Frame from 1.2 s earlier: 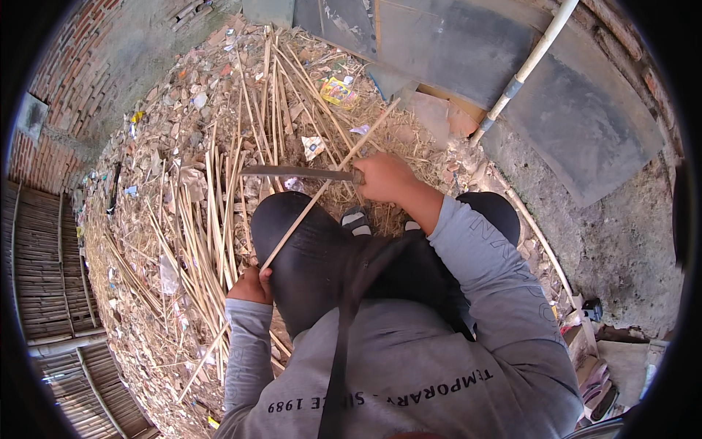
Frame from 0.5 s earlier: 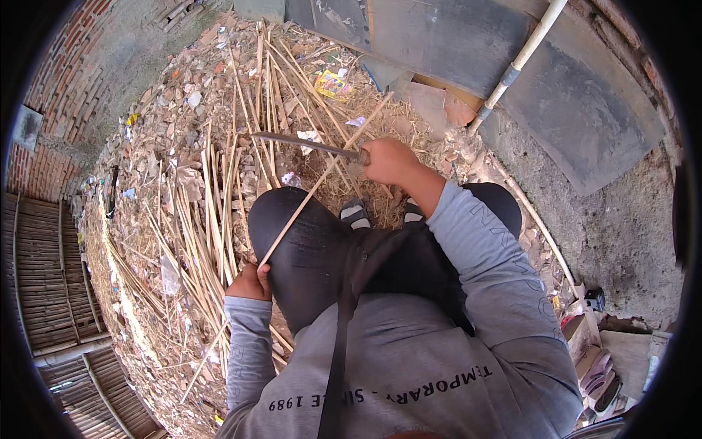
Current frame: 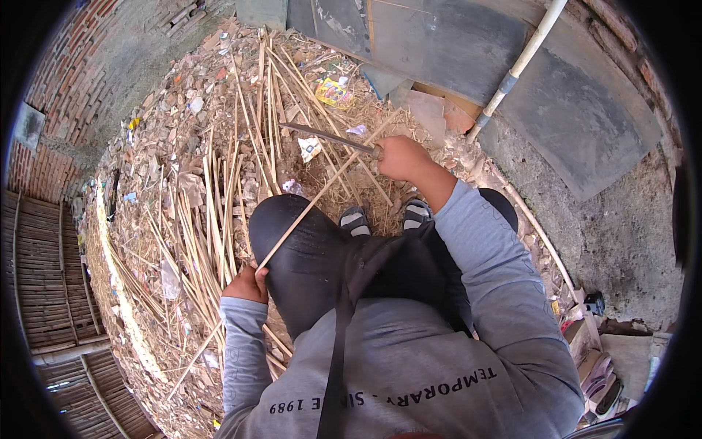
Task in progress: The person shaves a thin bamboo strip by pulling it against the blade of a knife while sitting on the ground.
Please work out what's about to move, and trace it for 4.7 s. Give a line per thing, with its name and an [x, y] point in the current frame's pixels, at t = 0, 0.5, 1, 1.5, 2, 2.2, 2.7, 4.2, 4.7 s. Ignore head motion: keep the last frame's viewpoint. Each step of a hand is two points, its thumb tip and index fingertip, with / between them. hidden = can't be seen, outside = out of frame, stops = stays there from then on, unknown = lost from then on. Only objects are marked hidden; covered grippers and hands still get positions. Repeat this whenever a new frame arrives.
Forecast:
long knife: [332, 137] [323, 142] [336, 125] [323, 152] [333, 135] [346, 131] [329, 134] [351, 118] [374, 104]
thin bamboo strip: [284, 237] [283, 237] [284, 233] [288, 236] [287, 235] [292, 232] [291, 230] [295, 228] [281, 247]
right hand: [383, 162]/[381, 154] [377, 172]/[375, 163] [385, 158]/[385, 149] [379, 173]/[373, 161] [387, 165]/[384, 153] [393, 162]/[388, 149] [384, 167]/[382, 152] [405, 152]/[403, 141] [414, 142]/[416, 133]

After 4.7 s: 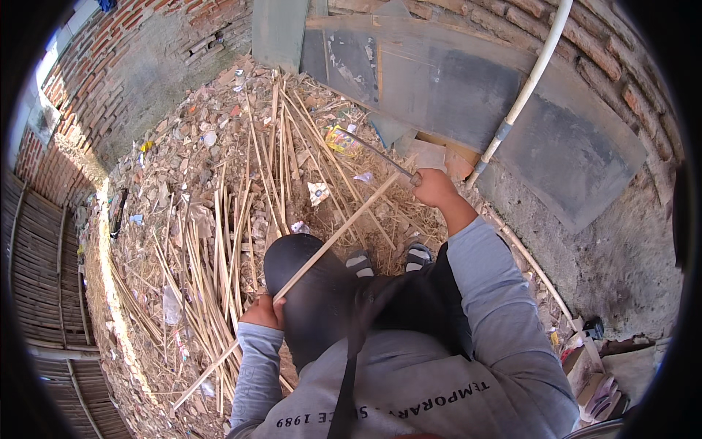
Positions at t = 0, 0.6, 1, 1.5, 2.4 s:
long knife: [380, 154] [355, 171] [426, 159] [452, 170] [446, 199]
thin bamboo strip: [290, 284] [298, 271] [300, 259] [303, 252] [299, 256]
left hand: [281, 300]/[268, 303] [277, 302]/[266, 310] [279, 295]/[271, 304] [284, 288]/[279, 297] [286, 282]/[280, 291]
right hand: [415, 189]/[417, 180] [408, 189]/[407, 180] [447, 190]/[452, 173] [469, 221]/[479, 212] [452, 253]/[462, 251]

